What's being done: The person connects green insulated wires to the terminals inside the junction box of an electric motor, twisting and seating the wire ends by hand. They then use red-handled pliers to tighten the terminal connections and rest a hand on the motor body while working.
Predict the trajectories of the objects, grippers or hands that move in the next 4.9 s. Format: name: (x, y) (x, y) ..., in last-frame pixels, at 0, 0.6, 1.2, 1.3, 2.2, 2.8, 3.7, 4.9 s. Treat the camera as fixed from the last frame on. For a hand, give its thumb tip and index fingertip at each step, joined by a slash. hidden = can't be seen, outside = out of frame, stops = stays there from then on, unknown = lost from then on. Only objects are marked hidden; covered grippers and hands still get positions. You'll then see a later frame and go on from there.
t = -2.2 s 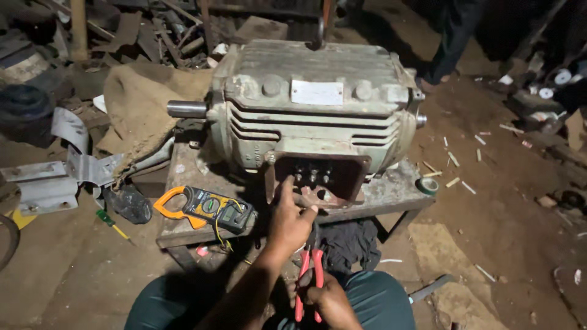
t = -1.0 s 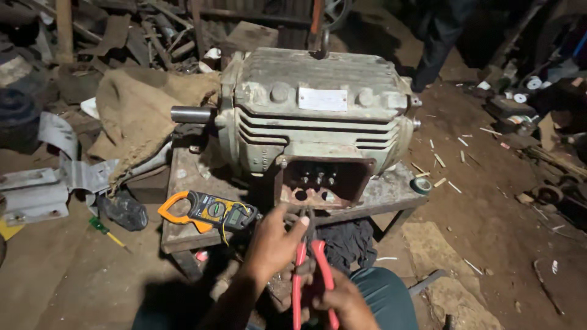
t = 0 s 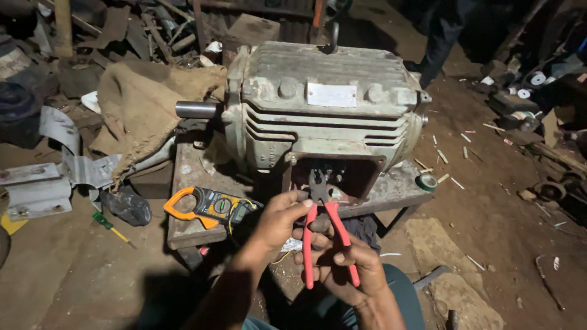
red-handled pliers: (321, 220) (318, 217) (323, 219) (327, 215) (319, 216) (319, 216) (321, 215) (317, 205)
left hand: (309, 203)/(314, 204) (308, 201)/(320, 207) (339, 196)/(340, 207) (330, 189)/(334, 201) (310, 186)/(332, 202) (331, 190)/(331, 206) (317, 192)/(320, 210) (312, 175)/(319, 188)
right hand: (342, 259)/(308, 221) (337, 258)/(310, 224) (311, 271)/(323, 227) (308, 257)/(311, 245) (337, 263)/(319, 242) (309, 263)/(330, 211) (309, 254)/(308, 222) (288, 256)/(313, 220)

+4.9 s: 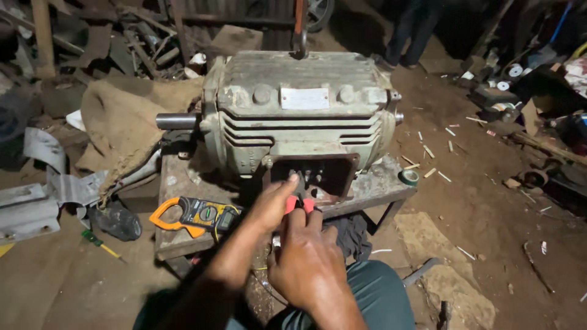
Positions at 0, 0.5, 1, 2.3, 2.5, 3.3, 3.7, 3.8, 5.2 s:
red-handled pliers: (300, 207) (298, 211) (296, 215) (317, 250) (311, 259) (305, 229) (307, 228) (309, 227) (307, 235)
left hand: (295, 178)/(303, 190) (289, 179)/(286, 168) (288, 177)/(286, 168) (281, 177)/(274, 172) (278, 175)/(273, 172) (279, 183)/(271, 180) (284, 184)/(276, 182) (284, 185)/(276, 182) (288, 179)/(279, 178)
right hand: (272, 259)/(295, 221) (269, 265)/(293, 221) (270, 250)/(292, 202) (318, 298)/(308, 266) (316, 307)/(308, 268) (322, 272)/(290, 230) (323, 265)/(296, 230) (324, 263)/(298, 227) (324, 274)/(294, 240)

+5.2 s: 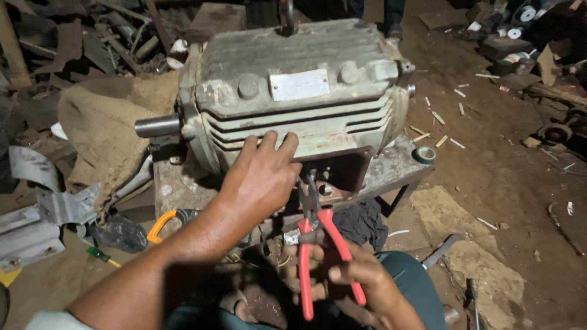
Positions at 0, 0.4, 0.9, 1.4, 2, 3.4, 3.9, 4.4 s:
red-handled pliers: (317, 235) (312, 255) (320, 226) (327, 221) (335, 213) (324, 213) stops
left hand: (289, 174)/(280, 174) (292, 172)/(283, 167) (285, 181)/(287, 169) (292, 205)/(288, 197) (335, 188)/(346, 191) (330, 184)/(340, 193) (310, 186)/(338, 193) (336, 192)/(340, 192)
right hand: (341, 278)/(304, 240) (324, 303)/(307, 258) (333, 269)/(308, 226) (340, 256)/(318, 231) (335, 288)/(358, 214) (297, 272)/(338, 213) (377, 231)/(332, 221) (308, 285)/(334, 213)

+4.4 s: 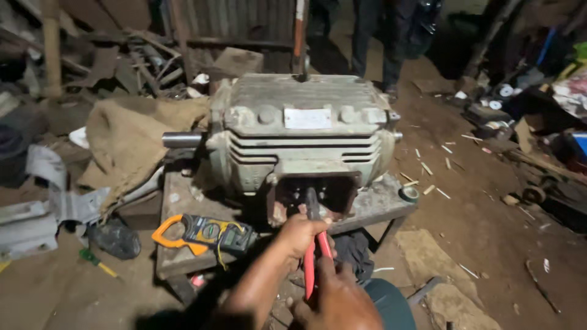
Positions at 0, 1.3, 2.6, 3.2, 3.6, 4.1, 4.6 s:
red-handled pliers: (317, 237) (339, 232) (293, 301) (298, 298) (299, 300) (298, 310) (311, 296)
left hand: (329, 222)/(333, 223) (323, 203)/(346, 221) (295, 214)/(290, 201) (295, 236)/(296, 218) (319, 318)/(331, 282) outside/(338, 288) (305, 262)/(311, 225)
right hand: (295, 305)/(326, 239) (379, 269)/(343, 240) outside outside outside outside outside

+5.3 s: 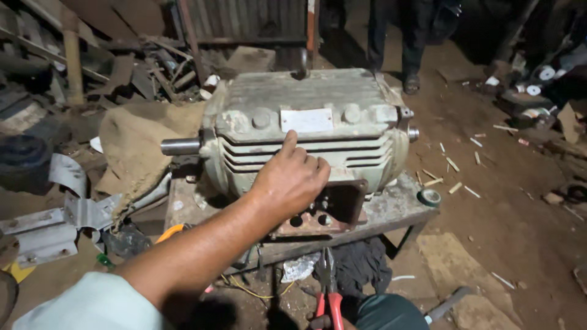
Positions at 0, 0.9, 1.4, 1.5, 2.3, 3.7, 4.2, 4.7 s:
red-handled pliers: hidden (326, 307) (320, 295) (320, 285) (329, 257) (402, 209) stops
left hand: (313, 177)/(316, 163) (310, 181)/(308, 179) (310, 180)/(308, 180) (311, 180)/(309, 179) (312, 181)/(310, 181) (303, 187)/(302, 184) (313, 188)/(311, 183) (316, 185)/(314, 181)

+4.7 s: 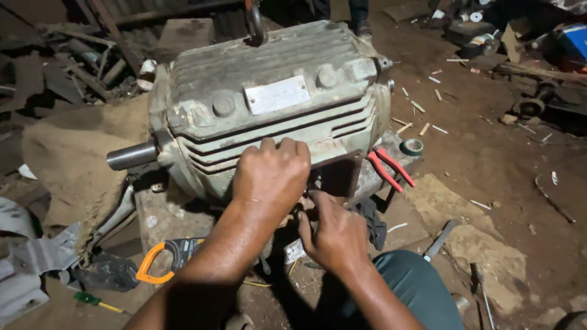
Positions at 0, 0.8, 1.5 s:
right hand: (300, 214)/(310, 189) (309, 189)/(312, 192) (315, 179)/(317, 181)

